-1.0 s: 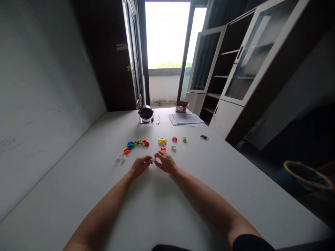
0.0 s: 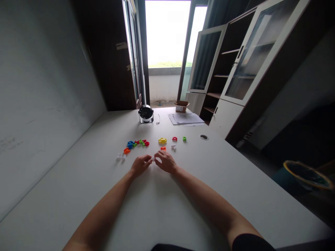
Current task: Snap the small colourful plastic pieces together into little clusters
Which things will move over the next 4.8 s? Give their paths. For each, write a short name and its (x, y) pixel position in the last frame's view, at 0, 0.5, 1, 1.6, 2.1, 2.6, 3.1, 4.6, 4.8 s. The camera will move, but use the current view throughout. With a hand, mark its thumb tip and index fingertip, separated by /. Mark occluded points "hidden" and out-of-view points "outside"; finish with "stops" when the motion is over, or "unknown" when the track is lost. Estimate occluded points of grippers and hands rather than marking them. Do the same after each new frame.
white plastic piece: (153, 159) (153, 158) (153, 159) (154, 159) (154, 159) (154, 158) (154, 158) (178, 144) (179, 145)
right hand: (156, 159)/(155, 158) (156, 159)/(155, 159) (156, 159)/(156, 159) (156, 159)/(156, 158) (156, 159)/(156, 158) (156, 159)/(156, 158) (156, 159)/(156, 158) (178, 143)/(180, 145) (180, 144)/(182, 147)

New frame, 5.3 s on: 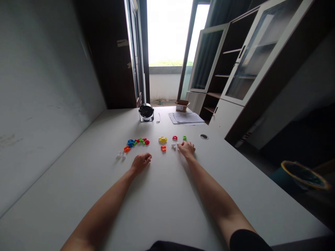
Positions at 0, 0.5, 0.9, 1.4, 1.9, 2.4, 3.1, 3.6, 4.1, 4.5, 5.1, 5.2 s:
orange plastic piece: (126, 150) (126, 150) (126, 150) (126, 148) (135, 153) (145, 158) (146, 157) (148, 159) (152, 157) (155, 156) stops
orange plastic piece: (128, 149) (128, 149) (128, 149) (135, 148) (142, 148) stops
left hand: (150, 158)/(152, 159) (149, 159)/(151, 159) (145, 155)/(147, 155) (139, 154)/(139, 151) (143, 155)/(144, 151) (144, 155)/(145, 152) (148, 158)/(149, 154) (145, 157)/(150, 156) (150, 159)/(151, 158) (153, 158)/(154, 158) stops
right hand: (179, 144)/(182, 147) (179, 145)/(181, 146) (180, 144)/(180, 145) (179, 143)/(178, 143) (175, 144)/(173, 144) (160, 153)/(158, 155) (157, 159)/(155, 161) (157, 159)/(156, 161) (157, 159)/(154, 158) (157, 158)/(155, 157) stops

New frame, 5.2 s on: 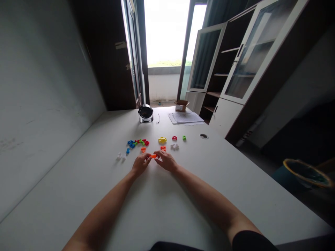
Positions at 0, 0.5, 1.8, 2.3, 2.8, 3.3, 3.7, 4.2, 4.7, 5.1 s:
orange plastic piece: (154, 157) (153, 157) (152, 157) (153, 158) (152, 158) (152, 158) (153, 157) (152, 157) (153, 157) (161, 147)
right hand: (156, 159)/(154, 155) (157, 159)/(154, 155) (156, 159)/(156, 158) (155, 162)/(154, 158) (155, 161)/(153, 158) (155, 161)/(153, 158) (155, 160)/(154, 158) (155, 160)/(152, 156) (155, 160)/(152, 157) (162, 151)/(162, 148)

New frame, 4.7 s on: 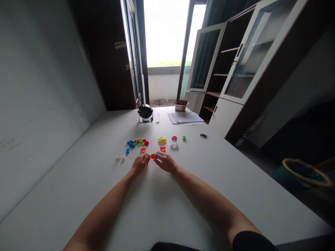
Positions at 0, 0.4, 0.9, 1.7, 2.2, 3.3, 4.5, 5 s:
orange plastic piece: (152, 157) (161, 147) (169, 150) (169, 149) (169, 149) (167, 148) (163, 149) (164, 149)
left hand: (148, 155)/(149, 161) (147, 155)/(148, 157) (146, 155)/(147, 157) (146, 156)/(148, 158) (147, 156)/(148, 158) (147, 156)/(148, 158) (145, 155)/(147, 157) (145, 157)/(146, 151)
right hand: (155, 160)/(151, 157) (162, 151)/(161, 148) (169, 149)/(169, 150) (169, 149)/(169, 149) (168, 150)/(168, 149) (167, 150)/(166, 148) (162, 152)/(161, 150) (161, 154)/(158, 154)

